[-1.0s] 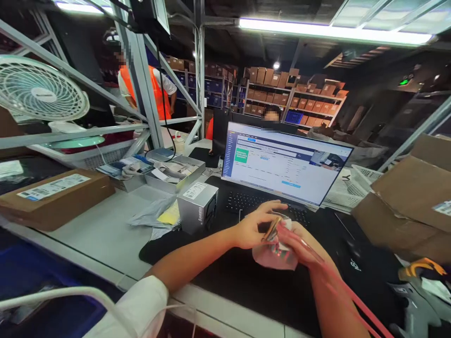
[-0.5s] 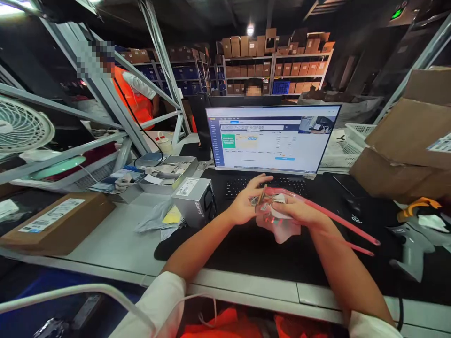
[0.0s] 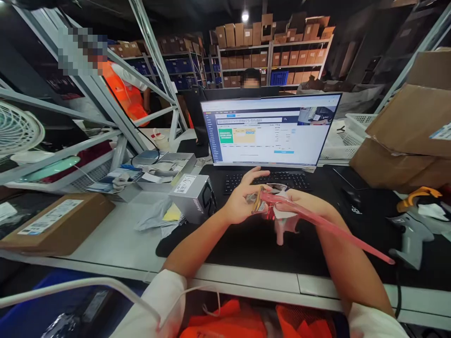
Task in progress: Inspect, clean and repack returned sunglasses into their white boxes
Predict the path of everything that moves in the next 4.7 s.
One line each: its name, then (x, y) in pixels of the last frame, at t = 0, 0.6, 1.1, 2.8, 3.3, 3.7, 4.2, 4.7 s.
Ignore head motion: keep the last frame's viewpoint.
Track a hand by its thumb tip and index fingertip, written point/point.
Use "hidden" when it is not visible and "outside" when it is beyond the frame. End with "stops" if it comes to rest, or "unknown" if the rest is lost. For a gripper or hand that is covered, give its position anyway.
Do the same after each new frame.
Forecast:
pink-framed sunglasses with mirrored lenses: (268, 201) (248, 190) (264, 203) (262, 199) (267, 196) (268, 206) (269, 203) (268, 201)
white cleaning cloth: (285, 216) (269, 194) (270, 196) (299, 192) (292, 195) (293, 213) (293, 214) (283, 219)
left hand: (273, 213)/(275, 193) (253, 193)/(246, 177) (271, 210)/(258, 198) (268, 205)/(275, 187) (271, 201)/(273, 185) (275, 215)/(279, 194) (272, 211)/(277, 191) (269, 213)/(275, 194)
right hand: (273, 207)/(277, 217) (277, 195)/(263, 185) (269, 185)/(270, 189) (305, 197)/(308, 194) (289, 192)/(284, 190) (282, 210)/(287, 219) (280, 208)/(285, 218) (272, 218)/(270, 219)

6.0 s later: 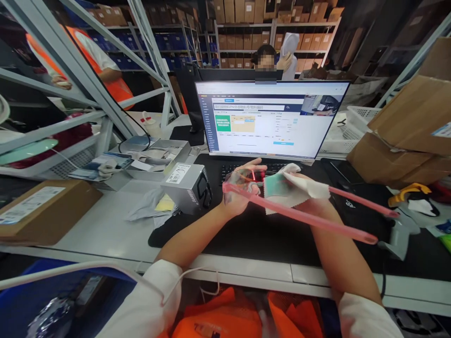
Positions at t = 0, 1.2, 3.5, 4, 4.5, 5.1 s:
pink-framed sunglasses with mirrored lenses: (258, 186) (263, 192) (255, 182) (274, 194) (270, 190) (267, 191)
white cleaning cloth: (290, 189) (274, 183) (329, 180) (287, 186) (287, 180) (283, 196)
left hand: (257, 188)/(255, 170) (267, 195)/(257, 186) (251, 182)/(253, 163) (274, 197)/(280, 184) (268, 194)/(272, 180) (268, 197)/(272, 180)
right hand: (282, 173)/(278, 181) (268, 175)/(268, 179) (332, 175)/(308, 171) (292, 184)/(289, 176) (290, 167)/(291, 172) (280, 198)/(272, 187)

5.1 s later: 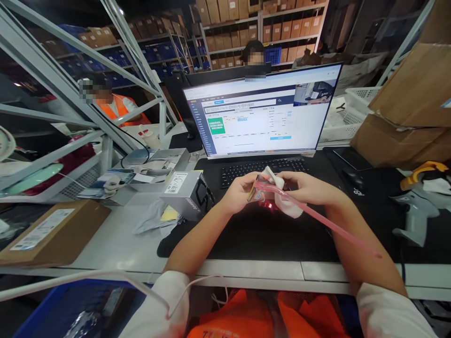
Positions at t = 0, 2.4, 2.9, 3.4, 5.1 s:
pink-framed sunglasses with mirrored lenses: (265, 191) (259, 192) (267, 190) (245, 184) (265, 183)
white cleaning cloth: (282, 194) (271, 194) (272, 182) (318, 161) hidden
left hand: (265, 198)/(269, 179) (262, 195)/(252, 184) (266, 192)/(256, 184) (240, 184)/(237, 167) (251, 181)/(262, 172)
right hand: (279, 197)/(271, 186) (256, 186)/(259, 190) (266, 169)/(267, 178) (324, 148)/(317, 151) unknown

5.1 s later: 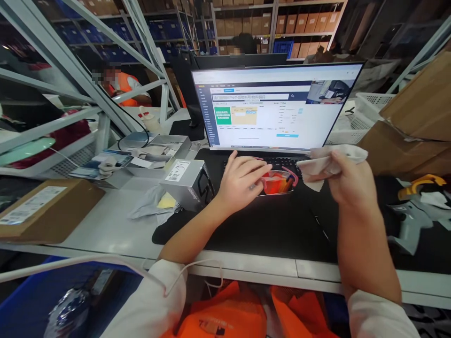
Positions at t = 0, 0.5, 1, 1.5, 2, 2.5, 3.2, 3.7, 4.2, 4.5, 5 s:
pink-framed sunglasses with mirrored lenses: (272, 179) (279, 188) (277, 188) (268, 181) (263, 181) (268, 185) (264, 188) (266, 181) (272, 187) (273, 181) (269, 178)
white cleaning cloth: hidden (314, 170) (302, 182) (292, 175) (278, 180) (278, 196) (277, 196) (282, 190) (292, 197) (288, 205) (281, 211)
left hand: (258, 176)/(271, 168) (269, 188)/(288, 172) (270, 184)/(279, 181) (257, 176)/(266, 169) (257, 176)/(264, 168) (266, 183)/(276, 174) (268, 185)/(274, 172) (266, 184)/(270, 174) (270, 191)/(275, 184) (277, 197)/(285, 190) (278, 202)/(284, 179)

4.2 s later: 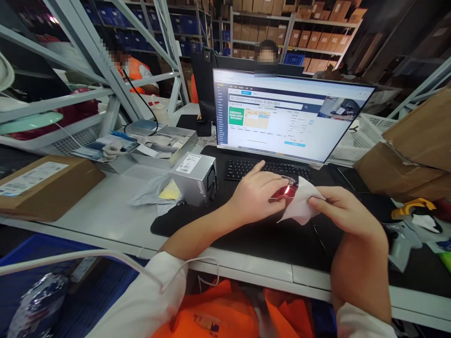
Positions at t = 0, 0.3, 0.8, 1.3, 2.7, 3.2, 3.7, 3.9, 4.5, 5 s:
pink-framed sunglasses with mirrored lenses: (283, 190) (285, 184) (281, 181) (279, 188) (289, 180) (282, 188) (281, 190) (282, 192) (284, 186) (284, 188)
white cleaning cloth: (302, 202) (297, 209) (289, 214) (290, 206) (290, 208) (288, 208) (293, 214) (288, 213) (307, 199) (310, 201)
left hand: (282, 194)/(288, 187) (287, 200)/(296, 195) (288, 204)/(297, 184) (282, 189)/(282, 178) (284, 191)/(291, 183) (278, 188)/(283, 179) (279, 190)/(284, 183) (283, 191)/(287, 185) (272, 185)/(278, 170) (273, 185)/(280, 171)
right hand: (303, 198)/(303, 210) (299, 190)/(299, 206) (289, 194)/(295, 206) (293, 192)/(303, 205) (289, 191)/(298, 207) (291, 194)/(286, 205) (291, 204)/(287, 215) (287, 204)/(288, 214) (308, 193)/(298, 196) (307, 192)/(298, 200)

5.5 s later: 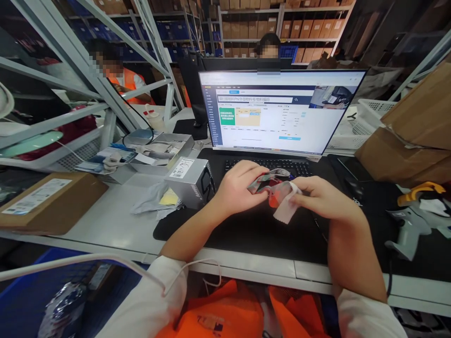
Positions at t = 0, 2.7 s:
pink-framed sunglasses with mirrored lenses: (273, 185) (271, 174)
left hand: (265, 186)/(271, 175) (257, 173)/(257, 167)

